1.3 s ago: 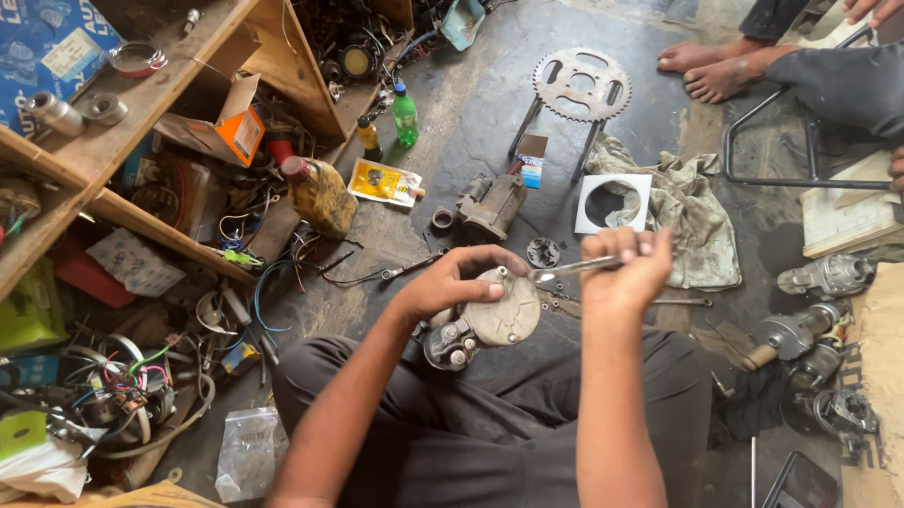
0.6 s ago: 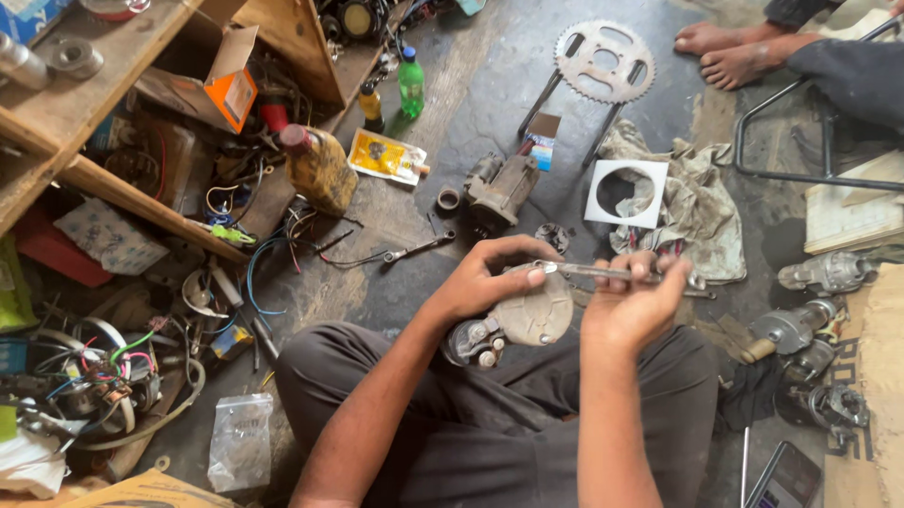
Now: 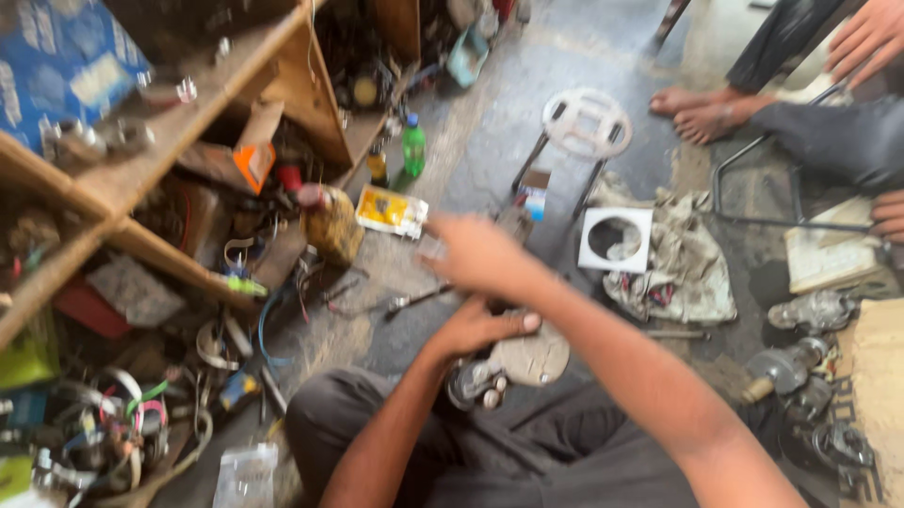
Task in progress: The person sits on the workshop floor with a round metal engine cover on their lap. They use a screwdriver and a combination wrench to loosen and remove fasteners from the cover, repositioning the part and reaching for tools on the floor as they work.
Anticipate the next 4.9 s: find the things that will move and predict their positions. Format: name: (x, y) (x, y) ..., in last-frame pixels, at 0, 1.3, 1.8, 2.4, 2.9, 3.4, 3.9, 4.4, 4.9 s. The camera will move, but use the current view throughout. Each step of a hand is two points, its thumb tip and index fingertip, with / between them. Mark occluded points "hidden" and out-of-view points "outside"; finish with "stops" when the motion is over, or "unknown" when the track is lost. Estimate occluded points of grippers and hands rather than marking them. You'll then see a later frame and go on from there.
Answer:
starter motor with round metal cover: (520, 356) (519, 345) (511, 346) (500, 343) (500, 345) (497, 347) (534, 354) (516, 358) (495, 381)
silver combination wrench: hidden (576, 352) (567, 335) (555, 318) (557, 317) (559, 322) (565, 335) (585, 348) (587, 330)
left hand: (536, 321)/(539, 284) (520, 322)/(539, 302) (518, 311)/(523, 303) (512, 314)/(527, 302) (501, 314)/(515, 300) (503, 314)/(523, 302) (545, 399)/(543, 309) (534, 393)/(525, 312) (497, 430)/(505, 329)
right hand: (415, 259)/(425, 231) (590, 298)/(579, 322) (561, 290)/(552, 310) (550, 294)/(534, 303) (544, 291)/(539, 297) (550, 296)/(544, 297) (557, 301)/(547, 315) (573, 308)/(600, 297) (535, 370)/(542, 356)

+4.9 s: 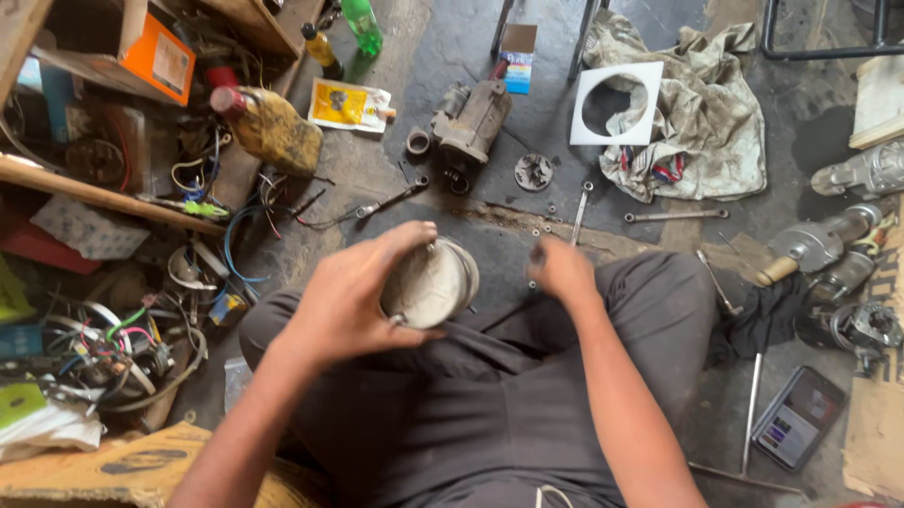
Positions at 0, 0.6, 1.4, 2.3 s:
silver combination wrench: (581, 216) (581, 216) (591, 212) (584, 262)
left hand: (437, 333)/(431, 227) (441, 348)/(426, 256) (431, 276)/(434, 235) (431, 266)/(417, 215)
right hand: (519, 262)/(529, 246) (544, 227)/(553, 219) (584, 207)/(583, 197) (563, 323)/(578, 286)

